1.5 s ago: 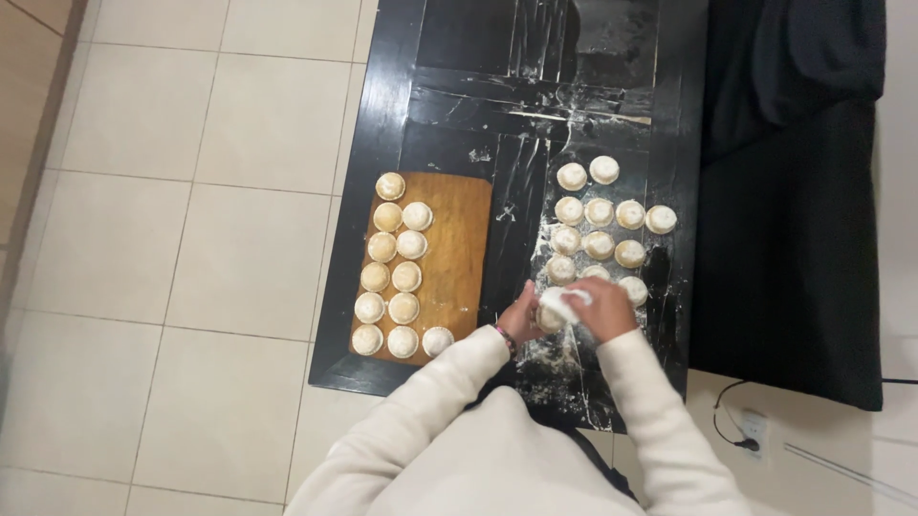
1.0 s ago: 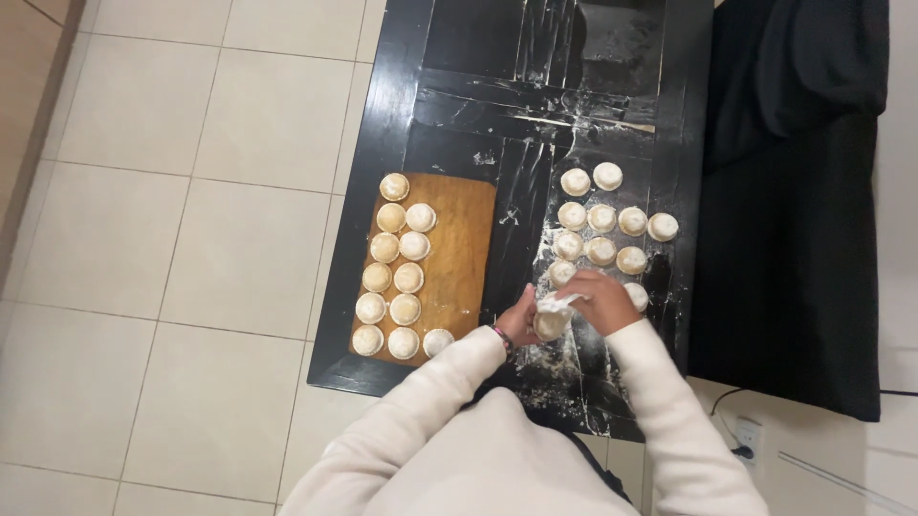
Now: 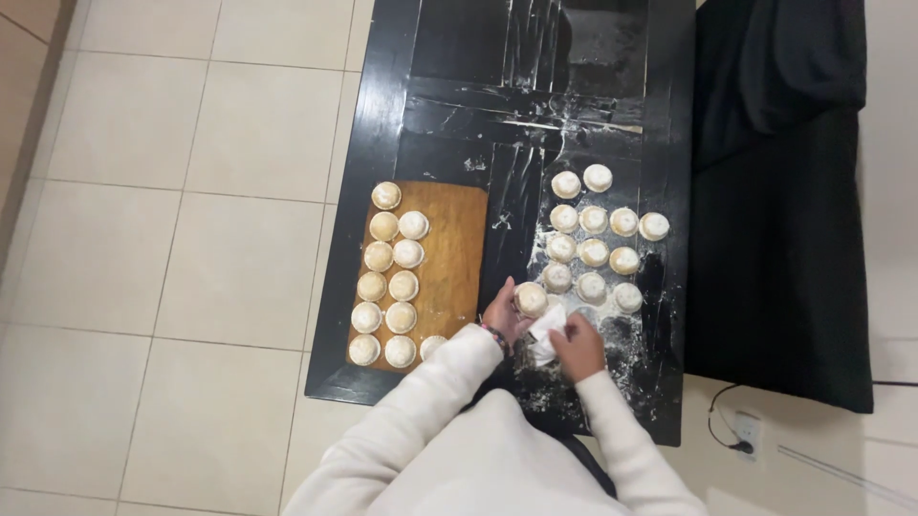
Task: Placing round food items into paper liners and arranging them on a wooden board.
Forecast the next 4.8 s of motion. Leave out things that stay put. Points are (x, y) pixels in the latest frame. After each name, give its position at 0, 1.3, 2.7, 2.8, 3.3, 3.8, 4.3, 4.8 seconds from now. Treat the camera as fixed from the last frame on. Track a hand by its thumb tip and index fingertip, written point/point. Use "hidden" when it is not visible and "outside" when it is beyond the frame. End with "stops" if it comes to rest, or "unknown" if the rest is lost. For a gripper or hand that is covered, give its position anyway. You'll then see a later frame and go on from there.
white paper napkin: (546, 331) (566, 333) (568, 348) (571, 343) (574, 334) (574, 334) (580, 353) (578, 349)
round powdered pastry: (529, 298) (439, 197) (413, 195) stops
round powdered pastry: hidden (565, 301) (545, 306) (549, 303) (545, 308) (546, 311) (547, 319) (538, 321)
left hand: (508, 276)/(536, 282) (450, 202)/(444, 188) (540, 317)/(532, 295) (543, 318)/(536, 290) (545, 327)/(539, 297) (542, 332)/(545, 297) (542, 334)/(541, 299) (539, 336)/(535, 312)
right hand: (550, 332)/(564, 329) (570, 331)/(575, 330) (572, 337)/(563, 311) (574, 334)/(562, 307) (576, 326)/(560, 307) (575, 327)/(559, 307) (585, 348)/(568, 323) (581, 340)/(573, 328)

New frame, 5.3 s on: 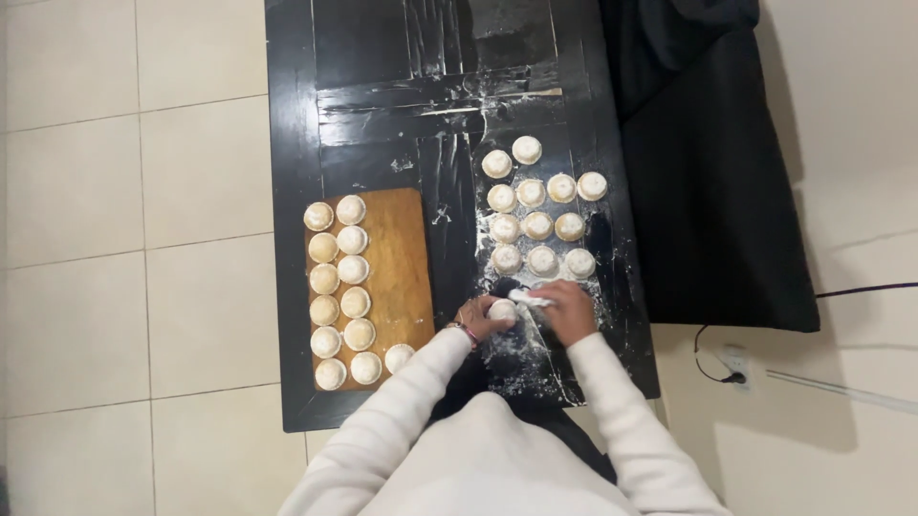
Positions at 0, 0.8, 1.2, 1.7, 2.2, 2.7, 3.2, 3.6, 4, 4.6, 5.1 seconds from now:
white paper napkin: (529, 298) (534, 289) (516, 298) (531, 289) (538, 285) (519, 288) (516, 305) (530, 295) (507, 305) (520, 290) (541, 302)
round powdered pastry: (502, 312) (500, 316) (501, 312) (500, 310) (501, 295) (507, 290) (505, 287) (505, 288) (508, 293) (512, 294) (505, 291)
left hand: (512, 325)/(507, 309) (512, 315)/(505, 304) (514, 325)/(502, 304) (512, 317)/(504, 304) (483, 275)/(504, 279) (487, 268)/(511, 270) (483, 266)/(510, 272) (483, 268)/(508, 273) (487, 266)/(512, 272) (491, 270)/(520, 278) (481, 268)/(508, 276)
right hand: (538, 303)/(531, 293) (555, 298)/(540, 289) (533, 307)/(519, 297) (548, 298)/(533, 287) (544, 295)/(539, 282) (534, 294)/(519, 288) (528, 310)/(515, 311) (548, 294)/(534, 296) (519, 305)/(508, 310) (537, 297)/(524, 293) (560, 308)/(544, 307)

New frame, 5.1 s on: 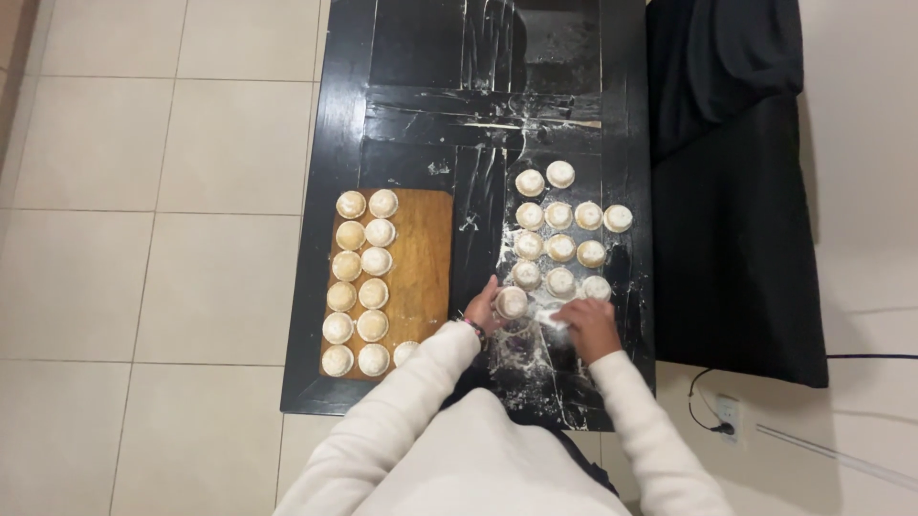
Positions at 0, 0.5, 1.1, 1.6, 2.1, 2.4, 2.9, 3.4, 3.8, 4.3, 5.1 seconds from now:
white paper napkin: (549, 315) (553, 313) (552, 309) (554, 324) (525, 300) (518, 306) (520, 303) (503, 315) (503, 320) (556, 339) (588, 355)
round powdered pastry: (512, 302) (508, 301) (516, 306) (517, 306) (516, 314) (511, 317) (496, 316) (400, 308) (397, 314) (400, 315) (405, 315)
round powdered pastry: (595, 290) (595, 290) (595, 290) (595, 290) (595, 290) (595, 290) (595, 290) (595, 290) (595, 290) (595, 290) (577, 290)
left hand: (492, 276)/(516, 288) (502, 287)/(511, 286) (522, 302)/(523, 298) (521, 305)/(520, 296) (526, 327)/(518, 305) (520, 331)/(509, 312) (508, 328)/(496, 309) (413, 312)/(413, 301) (414, 319)/(411, 309) (442, 292)/(434, 280) (580, 305)/(582, 275)
right hand: (567, 323)/(552, 320) (569, 326)/(556, 319) (570, 310)/(556, 309) (555, 318)/(564, 309) (539, 308)/(532, 300) (533, 309)/(523, 306) (533, 311)/(527, 302) (509, 319)/(506, 310) (509, 322)/(508, 312) (561, 334)/(569, 330) (593, 334)/(584, 317)

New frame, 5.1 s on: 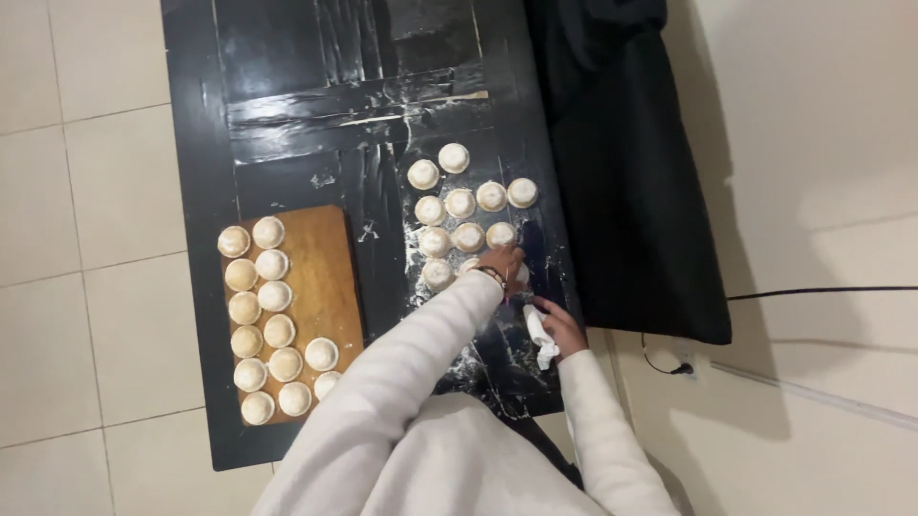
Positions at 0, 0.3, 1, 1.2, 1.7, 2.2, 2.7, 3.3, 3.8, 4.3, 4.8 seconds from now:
white paper napkin: (541, 335) (530, 340) (540, 337) (541, 334) (512, 326) (467, 316) (469, 295) (468, 308) (468, 312) (479, 299) (471, 302)
round powdered pastry: (516, 274) (520, 276) (512, 280) (503, 284) (470, 305) (466, 303) (465, 302) (463, 305) (461, 303) (450, 318) (453, 319)
left hand: (522, 288)/(520, 256) (524, 290)/(520, 256) (505, 297)/(506, 265) (498, 296)/(505, 268) (472, 300)/(475, 296) (440, 279)/(474, 288) (440, 277)/(473, 289) (438, 281)/(471, 290) (440, 282)/(468, 286) (466, 327)/(464, 309) (467, 329)/(462, 312)
right hand: (541, 314)/(532, 297) (535, 327)/(521, 302) (544, 324)/(532, 302) (547, 318)/(534, 307) (513, 326)/(512, 313) (474, 316)/(473, 305) (473, 296)/(477, 284) (472, 305)/(478, 292) (474, 310)/(484, 302) (491, 299)/(481, 291) (481, 297)/(470, 300)

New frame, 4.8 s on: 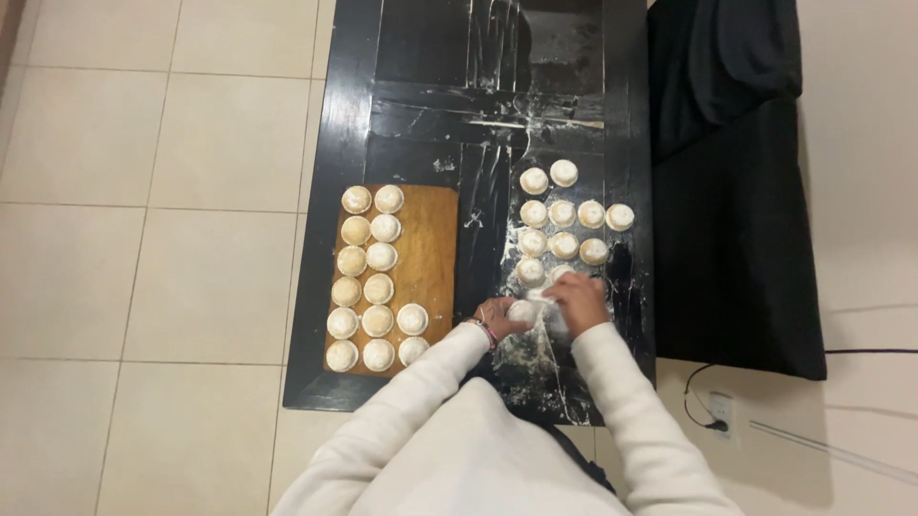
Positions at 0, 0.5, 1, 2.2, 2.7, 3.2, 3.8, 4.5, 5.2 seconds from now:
white paper napkin: (545, 301) (543, 297) (540, 301) (534, 338) (538, 324) (543, 323) (532, 332) (559, 304) (556, 310)
round powdered pastry: (522, 314) (522, 310) (520, 305) (520, 297) (523, 298) (528, 301) (532, 297) (528, 299) (515, 289)
left hand: (530, 327)/(525, 313) (531, 324)/(526, 310) (531, 313)/(524, 302) (529, 298)/(523, 291) (531, 294)/(528, 289) (536, 297)/(535, 291) (513, 283)/(530, 283) (505, 278)/(529, 283) (498, 270)/(520, 273)
right hand: (556, 298)/(545, 299) (556, 303)/(548, 293) (547, 306)/(547, 295) (534, 337)/(541, 327) (538, 318)/(548, 315) (543, 319)/(553, 312) (538, 336)/(536, 326) (569, 314)/(561, 300) (564, 324)/(555, 310)

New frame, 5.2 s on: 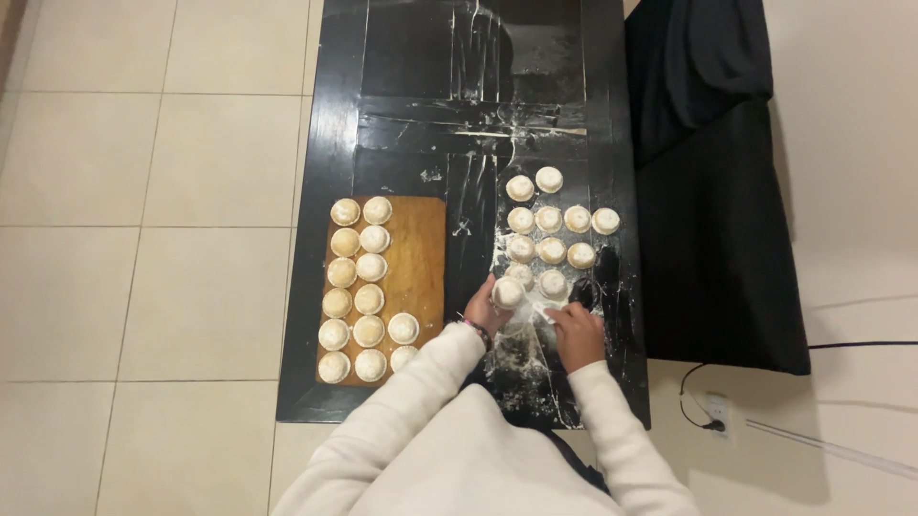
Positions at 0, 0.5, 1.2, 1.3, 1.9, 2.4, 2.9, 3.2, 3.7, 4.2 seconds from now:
white paper napkin: (546, 311) (553, 328) (546, 329) (546, 329) (553, 333) (572, 335) (542, 350) (531, 347) (525, 345) (536, 343)
round powdered pastry: (506, 292) (442, 268) (411, 294) stops
round powdered pastry: (519, 277) (519, 277) (519, 277) (519, 277) (519, 277) (519, 277) (523, 275) (526, 278) (527, 285) (538, 291)
left hand: (489, 275)/(511, 277) (451, 264)/(446, 256) (422, 292)/(410, 280) (421, 292)/(409, 281) (405, 291)/(392, 279) (488, 285)/(487, 270) (523, 290)/(508, 273) (521, 284)/(506, 275) (516, 282)/(498, 278) (534, 303)/(518, 289)
right hand: (555, 325)/(545, 312) (563, 331)/(554, 319) (552, 331)/(549, 320) (552, 331)/(549, 321) (559, 332)/(560, 325) (573, 321)/(569, 302) (543, 335)/(532, 312) (532, 327)/(529, 301) (528, 331)/(531, 299) (540, 331)/(540, 308)

